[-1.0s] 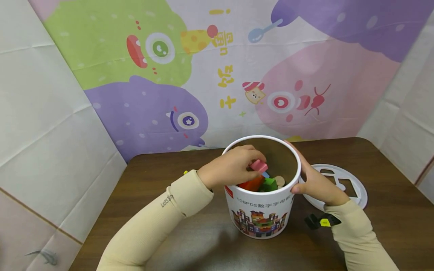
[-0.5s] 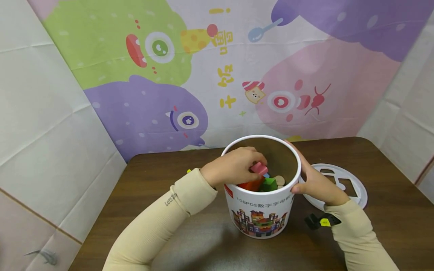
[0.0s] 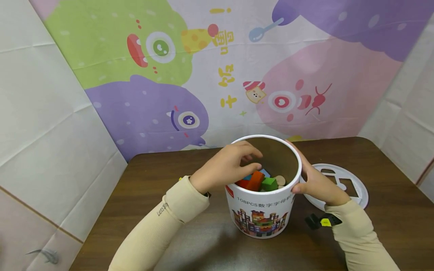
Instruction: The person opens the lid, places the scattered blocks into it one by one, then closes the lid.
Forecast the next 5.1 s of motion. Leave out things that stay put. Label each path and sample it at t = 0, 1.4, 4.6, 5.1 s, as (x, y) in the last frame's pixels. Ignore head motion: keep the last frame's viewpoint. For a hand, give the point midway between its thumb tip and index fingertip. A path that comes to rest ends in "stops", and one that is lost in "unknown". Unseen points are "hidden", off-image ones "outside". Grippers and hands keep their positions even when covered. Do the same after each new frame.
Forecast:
left hand: (257, 161) (226, 159) stops

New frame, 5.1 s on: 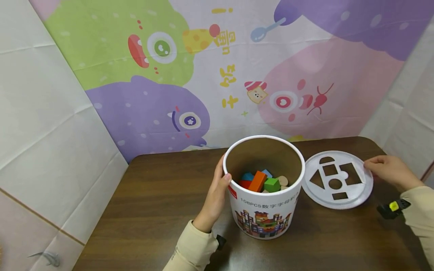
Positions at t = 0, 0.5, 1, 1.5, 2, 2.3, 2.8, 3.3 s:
white shape-sorter lid: (336, 180) (330, 172) (327, 162) (308, 134) (281, 148) (268, 159) (261, 162) (264, 163)
right hand: (355, 163) (341, 150) (324, 141) (312, 141) (281, 177) (268, 191) (260, 197) (261, 197)

